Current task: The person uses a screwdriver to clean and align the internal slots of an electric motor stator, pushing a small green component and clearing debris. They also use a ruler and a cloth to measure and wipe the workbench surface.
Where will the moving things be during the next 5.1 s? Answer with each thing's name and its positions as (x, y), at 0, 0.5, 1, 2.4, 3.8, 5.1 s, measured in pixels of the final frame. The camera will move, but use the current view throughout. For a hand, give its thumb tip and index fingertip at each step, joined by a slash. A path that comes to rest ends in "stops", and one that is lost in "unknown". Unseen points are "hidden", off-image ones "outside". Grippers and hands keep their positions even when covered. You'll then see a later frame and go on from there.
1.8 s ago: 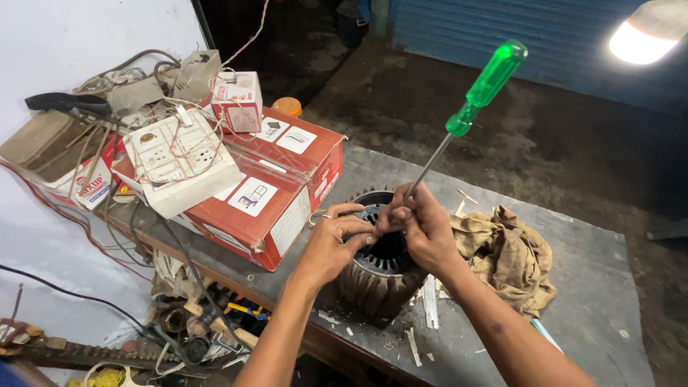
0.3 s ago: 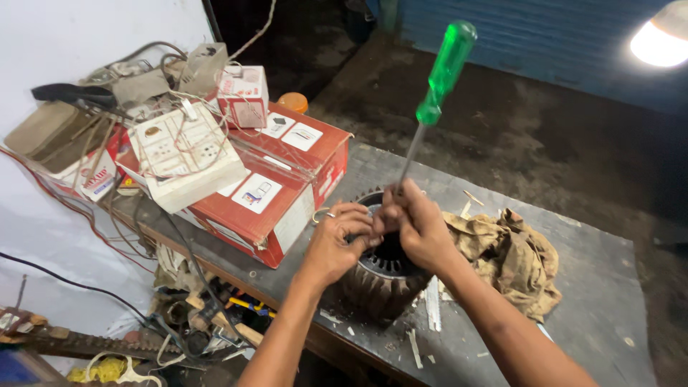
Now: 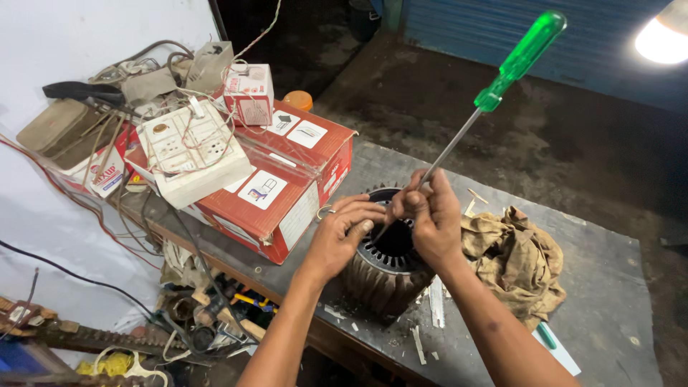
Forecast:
long screwdriver with green handle: (469, 124) (438, 131) (422, 122) (446, 136) (478, 159) (494, 178)
left hand: (372, 226)/(381, 219) (377, 235)/(380, 227) (370, 231)/(374, 222) (349, 199)/(357, 197) stops
right hand: (410, 191)/(412, 186) (401, 202)/(397, 199) (394, 195)/(389, 191) (402, 203)/(399, 201) (417, 205)/(413, 205) (422, 216)/(418, 213)

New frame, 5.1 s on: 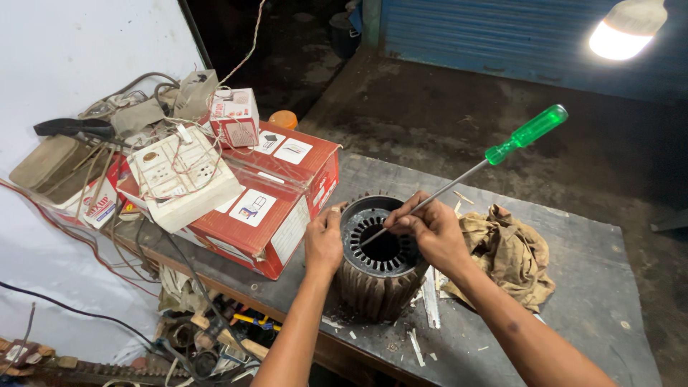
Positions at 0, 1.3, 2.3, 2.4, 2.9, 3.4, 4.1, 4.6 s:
long screwdriver with green handle: (467, 175) (477, 161) (468, 157) (493, 154) (375, 158) (346, 170) (321, 197) (349, 165)
left hand: (334, 208)/(343, 205) (334, 210)/(344, 209) (333, 209)/(342, 206) (333, 210)/(343, 207) (333, 209)/(342, 205) (333, 209)/(342, 207) (342, 210)/(341, 221) (332, 207)/(342, 204)
right hand: (404, 217)/(400, 214) (411, 203)/(413, 196) (401, 209)/(394, 206) (407, 202)/(404, 198) (377, 219)/(359, 211) (372, 225)/(346, 214) (358, 235)/(338, 225) (371, 225)/(348, 215)

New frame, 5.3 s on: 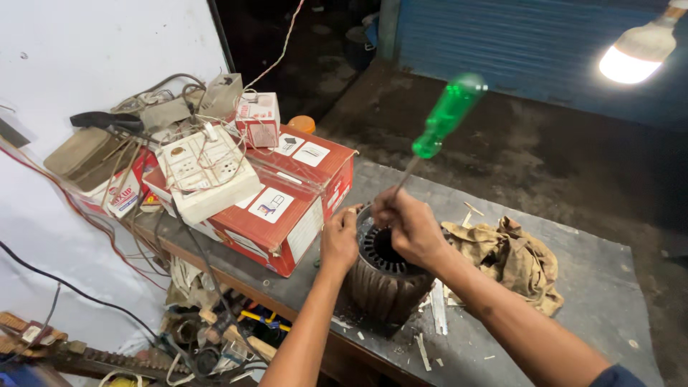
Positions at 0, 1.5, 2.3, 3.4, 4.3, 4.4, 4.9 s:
long screwdriver with green handle: (416, 159) (482, 236) (502, 215) (511, 226) (527, 287) (522, 284) (501, 281)
right hand: (399, 220)/(382, 208) (415, 236)/(409, 234) (425, 228)/(422, 226) (428, 227)/(427, 227) (426, 245)/(430, 242) (431, 244)/(434, 241) (418, 247)/(424, 243)

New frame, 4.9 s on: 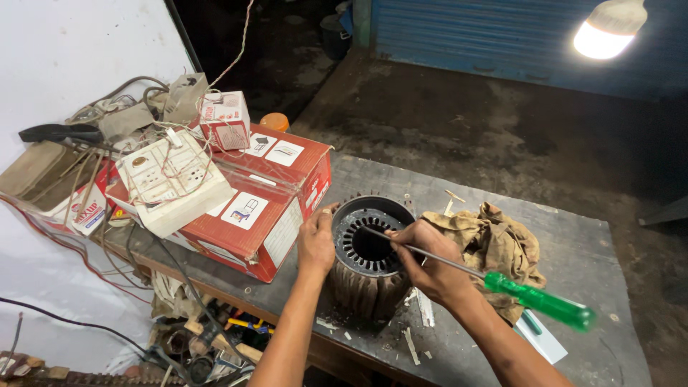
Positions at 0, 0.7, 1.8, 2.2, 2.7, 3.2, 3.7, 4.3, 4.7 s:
long screwdriver with green handle: (478, 274) (479, 302) (465, 310) (442, 311) (459, 312) (427, 313) (509, 157) (407, 140) (386, 163)
right hand: (395, 245)/(400, 241) (397, 249)/(401, 244) (397, 256)/(399, 248) (387, 252)/(386, 247) (402, 259)/(397, 249) (387, 257)/(384, 251) (421, 194)/(432, 192) (380, 199)/(387, 189) (387, 211)/(375, 198)

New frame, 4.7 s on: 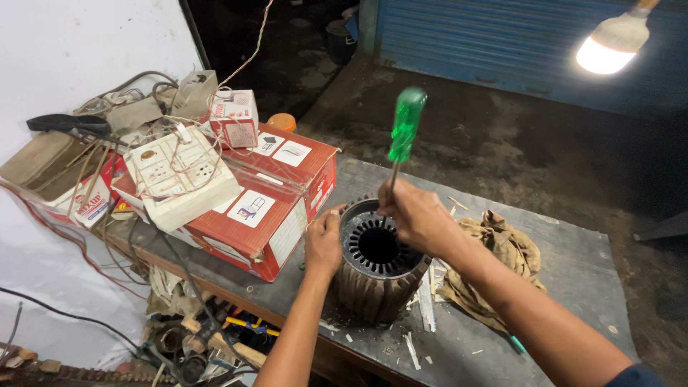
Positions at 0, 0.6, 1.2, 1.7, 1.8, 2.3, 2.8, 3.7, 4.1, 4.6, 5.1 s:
long screwdriver with green handle: (397, 166) (456, 131) (443, 131) (434, 140) (428, 131) (453, 124) (440, 132) (456, 132) (445, 137) (420, 141) (468, 133)
right hand: (396, 213)/(385, 200) (412, 191)/(415, 186) (406, 193)/(410, 188) (404, 197)/(406, 190) (402, 197)/(404, 189) (413, 191)/(417, 186) (405, 195)/(412, 189) (413, 196)/(420, 190) (409, 198)/(414, 193) (400, 207)/(407, 197) (420, 198)/(428, 196)

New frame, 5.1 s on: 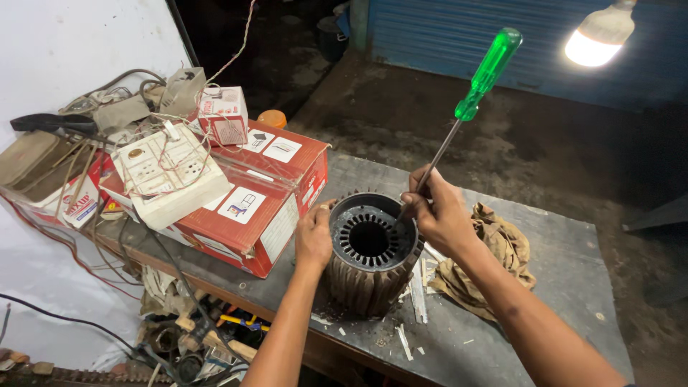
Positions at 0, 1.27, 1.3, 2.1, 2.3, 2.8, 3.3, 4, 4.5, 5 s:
long screwdriver with green handle: (455, 128) (444, 138) (445, 141) (460, 137) (445, 148) (463, 143) (457, 148) (450, 157) (498, 170) (528, 214)
right hand: (408, 193)/(416, 192) (404, 200)/(410, 196) (404, 200)/(411, 196) (409, 201)/(416, 197) (407, 206)/(410, 201) (409, 203)/(418, 197) (409, 209)/(417, 204) (403, 212)/(411, 206) (420, 216)/(433, 213) (427, 231)/(439, 229)

